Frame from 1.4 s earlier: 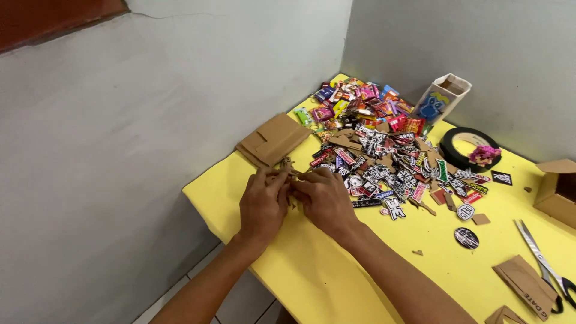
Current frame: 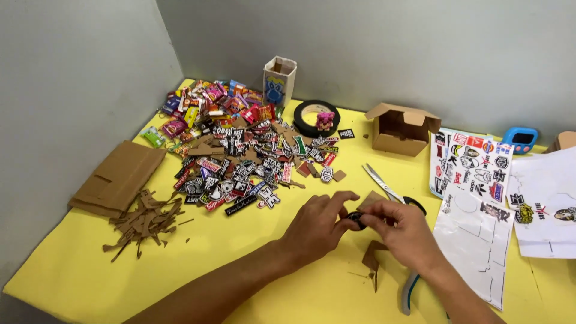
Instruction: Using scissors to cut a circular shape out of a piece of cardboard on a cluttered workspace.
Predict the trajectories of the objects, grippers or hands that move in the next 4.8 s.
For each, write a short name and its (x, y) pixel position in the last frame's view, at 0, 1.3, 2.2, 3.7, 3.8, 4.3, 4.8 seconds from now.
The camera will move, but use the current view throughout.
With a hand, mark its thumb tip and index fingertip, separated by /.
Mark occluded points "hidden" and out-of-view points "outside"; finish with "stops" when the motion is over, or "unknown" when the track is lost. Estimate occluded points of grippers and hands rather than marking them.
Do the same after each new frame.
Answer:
round black umbrella sticker on cardboard: (356, 220) (333, 228) (337, 231) (346, 251) stops
thin metal pin: (357, 274) (357, 274) (357, 274) (362, 227) (357, 232) (355, 243) hidden
left hand: (358, 222)/(355, 201) (327, 224)/(332, 218) (326, 229)/(334, 215) (341, 250)/(343, 239) (345, 260)/(344, 239) (345, 272)/(344, 243) (344, 264)/(342, 246)
right hand: (363, 218)/(359, 217) (382, 263)/(384, 263) (375, 280)/(379, 282) (368, 226)/(361, 219) (364, 228)/(360, 220) (358, 239)/(362, 232) (358, 242)/(364, 239)

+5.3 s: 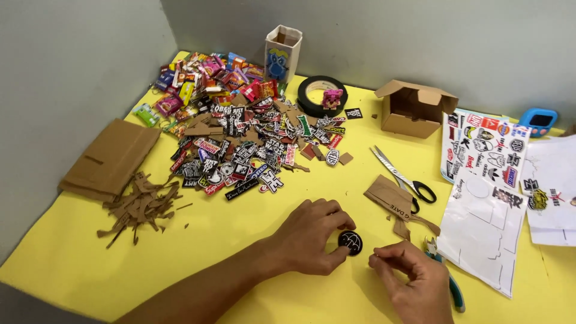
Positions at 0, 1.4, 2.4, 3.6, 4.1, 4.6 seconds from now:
round black umbrella sticker on cardboard: (350, 243) (354, 257) stops
left hand: (346, 249)/(349, 231) (356, 267)/(357, 245) stops
right hand: (371, 262)/(374, 259) (370, 248)/(372, 251) stops

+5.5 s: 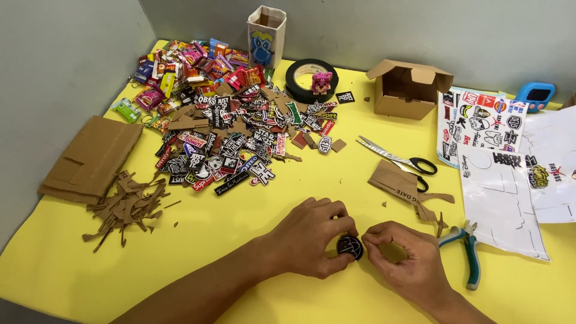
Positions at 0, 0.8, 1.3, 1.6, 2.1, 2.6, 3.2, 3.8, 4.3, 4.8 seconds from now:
round black umbrella sticker on cardboard: (349, 248) (348, 249) (351, 232) (352, 223) (356, 221) (361, 218) (362, 217) stops
left hand: (352, 258)/(351, 235) (351, 259)/(349, 237) (355, 233)/(352, 226) (355, 224)/(352, 222) (354, 222)/(348, 226) (357, 219)/(348, 231) (357, 217)/(349, 233) (357, 220)/(350, 236) (356, 223)/(351, 234) (359, 220)/(347, 239)
right hand: (368, 244)/(378, 249) (369, 244)/(376, 249) (371, 242)/(377, 246) (372, 237)/(381, 242) (370, 238)/(379, 247) (371, 239)/(378, 247) (371, 239)/(380, 247) (375, 238)/(381, 249) (375, 242)/(378, 249) (380, 239)/(382, 247)

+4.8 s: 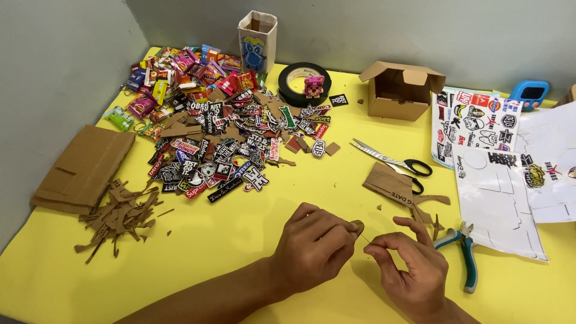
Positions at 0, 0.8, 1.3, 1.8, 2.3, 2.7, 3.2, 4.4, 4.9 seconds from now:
thin metal pin: (365, 238) (366, 242) (365, 240) (366, 234) (364, 237) (363, 235) (365, 224) (362, 230) hidden
left hand: (351, 226)/(339, 245) (356, 230)/(341, 247) (353, 229)/(344, 243) (355, 226)/(342, 242) (356, 228)/(352, 238) (356, 226)/(351, 237) (359, 229)/(355, 238) (360, 233)/(355, 242) (363, 232)/(357, 241)
right hand: (374, 244)/(377, 252) (360, 250)/(371, 256) (363, 244)/(373, 251) (371, 237)/(374, 245) (365, 245)/(370, 252) (362, 243)/(370, 249) (365, 239)/(370, 249) (375, 236)/(372, 249) (376, 238)/(370, 253)

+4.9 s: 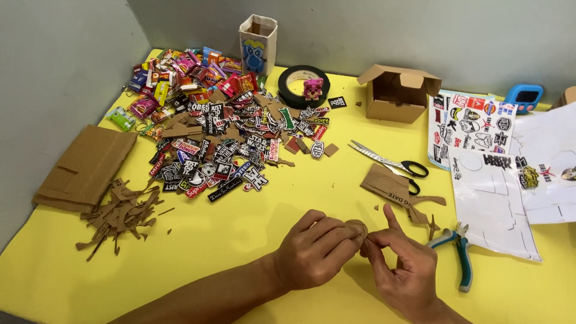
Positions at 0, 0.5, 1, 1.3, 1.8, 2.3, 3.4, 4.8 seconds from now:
round black umbrella sticker on cardboard: (357, 229) (357, 228) (352, 221) (355, 227) (354, 231) (358, 235) (355, 240) (352, 226)
left hand: (360, 230)/(355, 239) (360, 233)/(352, 242) (355, 220)/(354, 218) (358, 226)/(355, 229) (357, 227)/(358, 229) (361, 231)/(362, 233) (354, 230)/(360, 236) (357, 225)/(353, 224)
right hand: (373, 237)/(367, 251) (370, 238)/(364, 251) (382, 224)/(379, 219) (371, 232)/(375, 216) (366, 232)/(371, 228) (376, 230)/(371, 220) (376, 234)/(380, 214) (367, 229)/(374, 227)

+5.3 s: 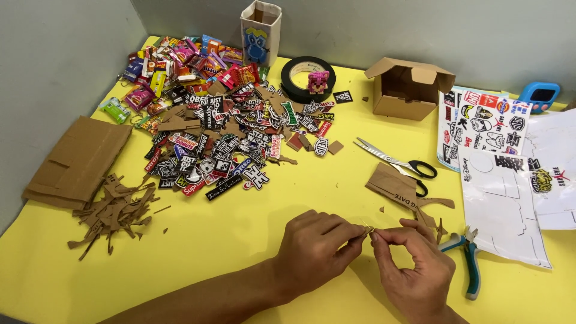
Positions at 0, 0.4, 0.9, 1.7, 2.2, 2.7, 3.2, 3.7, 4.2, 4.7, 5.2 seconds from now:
left hand: (363, 229)/(359, 233) (359, 228)/(362, 232) (360, 228)/(346, 250) (357, 238)/(353, 243) (355, 236)/(353, 245) (362, 232)/(359, 240) (359, 234)/(358, 235) (362, 237)/(363, 237) (364, 237)/(362, 239) (363, 231)/(361, 236) (364, 226)/(360, 226)
right hand: (379, 234)/(382, 240) (374, 236)/(375, 245) (374, 242)/(371, 248) (373, 243)/(370, 249) (371, 242)/(367, 248) (374, 239)/(371, 249) (372, 242)/(377, 234) (372, 243)/(377, 232) (381, 238)/(381, 226) (375, 240)/(377, 242) (379, 242)/(380, 249)

